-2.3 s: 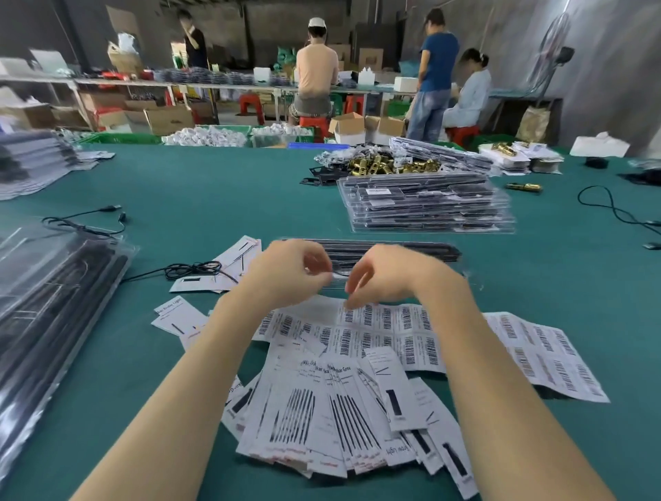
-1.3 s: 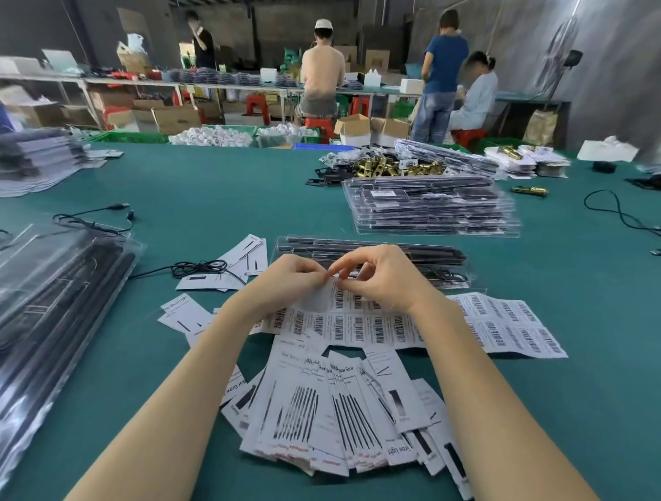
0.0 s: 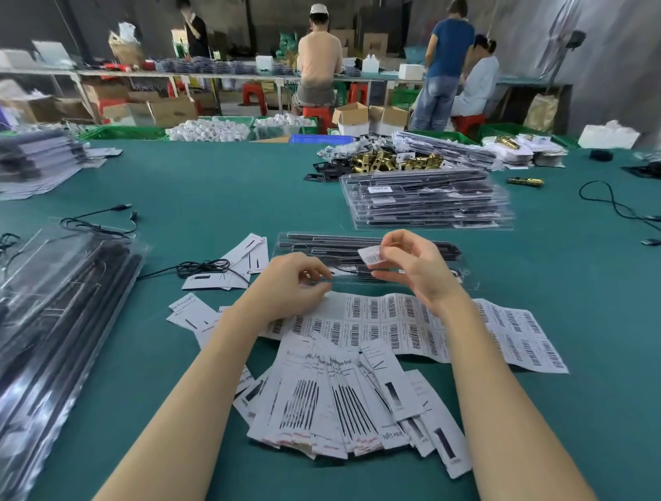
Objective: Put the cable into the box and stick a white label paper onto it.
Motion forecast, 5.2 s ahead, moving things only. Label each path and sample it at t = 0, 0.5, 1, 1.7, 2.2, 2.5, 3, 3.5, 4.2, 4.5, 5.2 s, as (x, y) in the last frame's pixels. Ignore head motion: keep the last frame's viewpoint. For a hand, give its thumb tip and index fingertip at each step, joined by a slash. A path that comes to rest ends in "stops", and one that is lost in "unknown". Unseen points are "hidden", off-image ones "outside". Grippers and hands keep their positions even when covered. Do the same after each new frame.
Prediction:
clear plastic box with black parts: (370, 258) (370, 258) (370, 258) (373, 258) (375, 259) (375, 258) (374, 257) (374, 259) (375, 257) (377, 256) (386, 247)
white barcode label: (371, 255) (351, 255) (336, 244) (317, 254) (314, 264) (314, 265) (319, 267) (315, 268) (318, 267) (318, 267) (331, 253)
left hand: (328, 282)/(331, 281) (347, 256)/(345, 258) (323, 240)/(322, 243) (311, 283)/(293, 261) (303, 284)/(305, 264) (304, 280)/(308, 269) (305, 273)/(309, 268) (287, 257)/(290, 262) (291, 261)/(280, 253) (281, 254)/(278, 266) (310, 250)/(296, 256)
right hand: (378, 252)/(380, 249) (343, 259)/(344, 239) (347, 242)/(348, 243) (324, 245)/(325, 245) (321, 255)/(323, 255) (321, 256)/(323, 256) (336, 252)/(332, 251) (330, 252)/(332, 249) (342, 252)/(334, 247) (338, 248)/(333, 249) (334, 236)/(331, 250)

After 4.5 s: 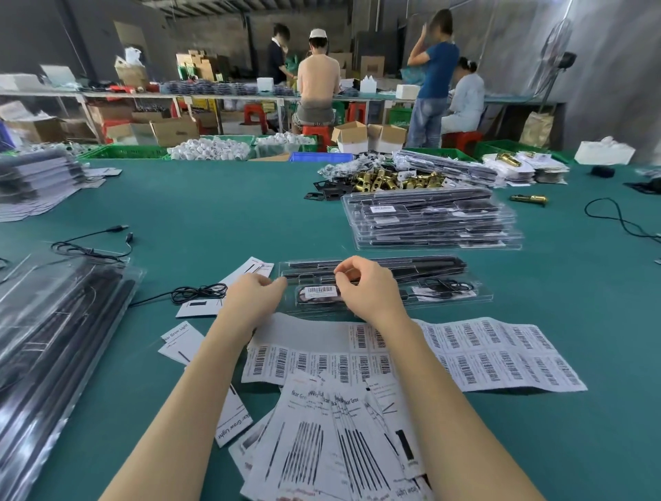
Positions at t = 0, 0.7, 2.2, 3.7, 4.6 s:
clear plastic box with black parts: (382, 281) (393, 273) (472, 261) (428, 198) (422, 200)
white barcode label: (321, 291) (333, 278) (423, 256) (383, 200) (380, 203)
left hand: (281, 279)/(278, 291) (311, 275)/(297, 281) (400, 258)/(393, 261) (364, 213)/(356, 213) (331, 255)/(315, 270)
right hand: (340, 272)/(335, 272) (337, 261)/(333, 275) (340, 302)/(334, 320) (339, 300)/(329, 312) (337, 302)/(333, 312)

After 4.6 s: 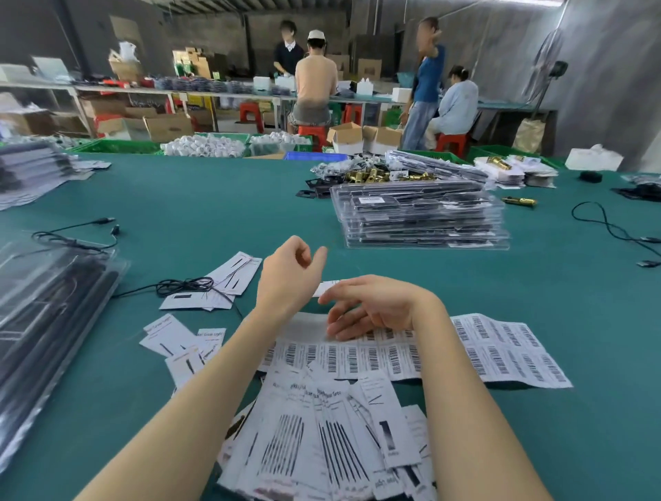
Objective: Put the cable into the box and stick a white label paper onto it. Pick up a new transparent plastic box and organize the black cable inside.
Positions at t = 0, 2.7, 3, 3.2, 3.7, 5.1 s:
clear plastic box with black parts: (33, 325) (205, 262) (345, 291) (362, 295) (352, 258) (393, 287)
bundled black USB cable: (57, 238) (144, 234) (213, 245) (224, 250) (219, 252) (264, 274)
left hand: (319, 249)/(303, 265) (268, 305)/(263, 300) (288, 291)/(282, 299) (289, 282)/(284, 288) (273, 270)/(275, 271) (259, 282)/(260, 276)
right hand: (324, 297)/(319, 307) (240, 233)/(234, 242) (351, 263)/(340, 266) (363, 266)/(357, 259) (356, 229)/(348, 224) (301, 300)/(293, 299)

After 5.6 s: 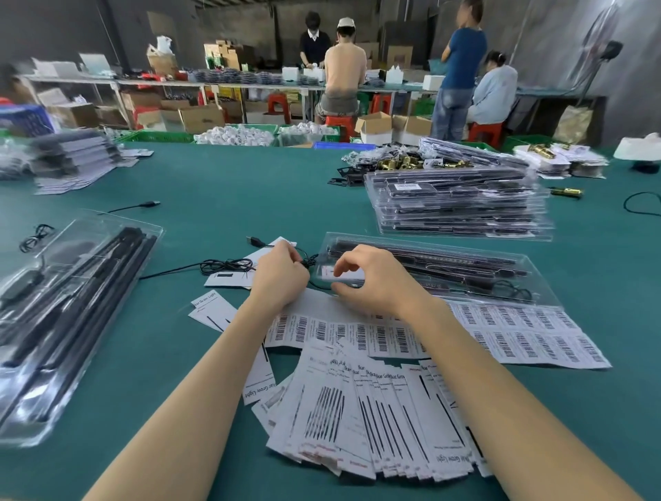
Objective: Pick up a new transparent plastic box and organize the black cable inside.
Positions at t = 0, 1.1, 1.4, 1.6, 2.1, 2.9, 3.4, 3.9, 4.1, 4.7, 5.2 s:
bundled black USB cable: (305, 259) (357, 223) (352, 226) (341, 229) (348, 229) (359, 226) (352, 225) (338, 221) (339, 220) (338, 221) (352, 229)
left hand: (290, 265)/(297, 261) (349, 222)/(360, 224) (356, 228)/(346, 228) (347, 230)/(331, 231) (351, 239)/(334, 237) (360, 236)/(350, 231) (355, 234)/(361, 227) (344, 223)/(340, 216) (343, 222)/(341, 210) (343, 230)/(338, 209) (337, 205)/(355, 231)
right hand: (334, 283)/(335, 276) (381, 212)/(370, 210) (364, 251)/(342, 245) (355, 247)/(343, 243) (355, 223)/(358, 216) (356, 213)/(357, 213) (354, 214)/(354, 212) (354, 242)/(348, 223) (356, 238)/(347, 221) (354, 224)/(346, 224) (367, 232)/(362, 221)

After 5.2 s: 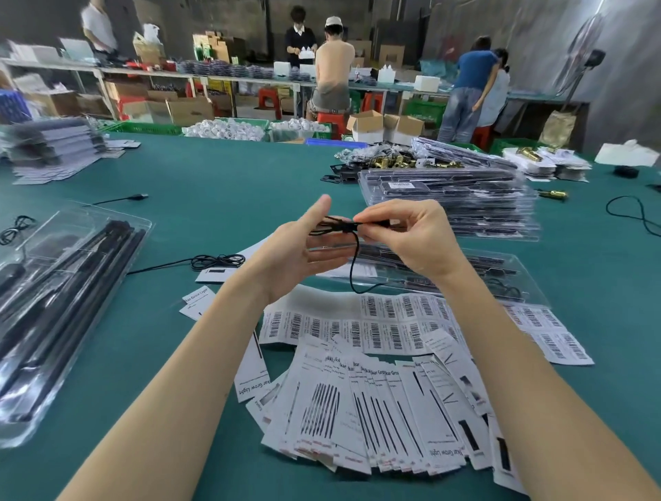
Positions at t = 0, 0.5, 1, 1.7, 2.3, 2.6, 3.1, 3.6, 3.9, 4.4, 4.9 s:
bundled black USB cable: (348, 225) (349, 226) (349, 231) (341, 230) (348, 238) (344, 236) (340, 248) (362, 254) (363, 243) (365, 251) (366, 248)
left hand: (334, 201)/(350, 228) (339, 234)/(342, 224) (343, 236)/(345, 230) (343, 233)/(336, 223) (347, 251)/(349, 233) (338, 247)/(345, 235) (327, 246)/(347, 241) (351, 265)/(359, 252) (354, 252)/(355, 239) (349, 256)/(348, 255) (355, 256)/(351, 255)
right hand: (363, 229)/(359, 218) (359, 228)/(354, 220) (361, 221)/(358, 206) (347, 254)/(337, 249) (357, 250)/(342, 250) (349, 267)/(341, 253) (361, 241)/(353, 240) (366, 264)/(361, 256) (367, 269)/(357, 259) (377, 244)/(364, 254) (380, 222)/(363, 242)

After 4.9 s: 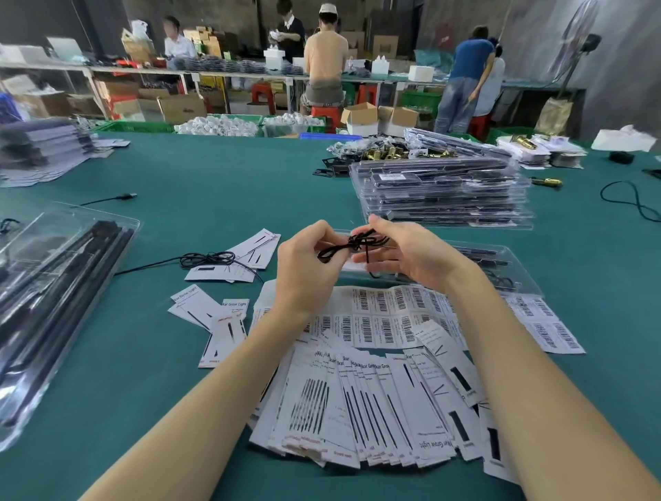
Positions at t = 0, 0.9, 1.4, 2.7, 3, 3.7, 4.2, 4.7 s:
bundled black USB cable: (355, 242) (363, 256) (359, 262) (360, 273) (359, 271) (358, 269) (363, 261) (361, 259)
left hand: (344, 250)/(340, 249) (368, 267)/(360, 248) (351, 263)/(358, 259) (356, 278)/(364, 260) (353, 276)/(356, 264) (353, 274)/(359, 264) (352, 256)/(347, 262) (353, 248)/(349, 253)
right hand: (368, 214)/(352, 235) (374, 252)/(368, 244) (371, 270)/(361, 258) (377, 263)/(358, 253) (388, 278)/(382, 261) (380, 261)/(380, 265) (383, 251)/(380, 256) (383, 249)/(382, 255)

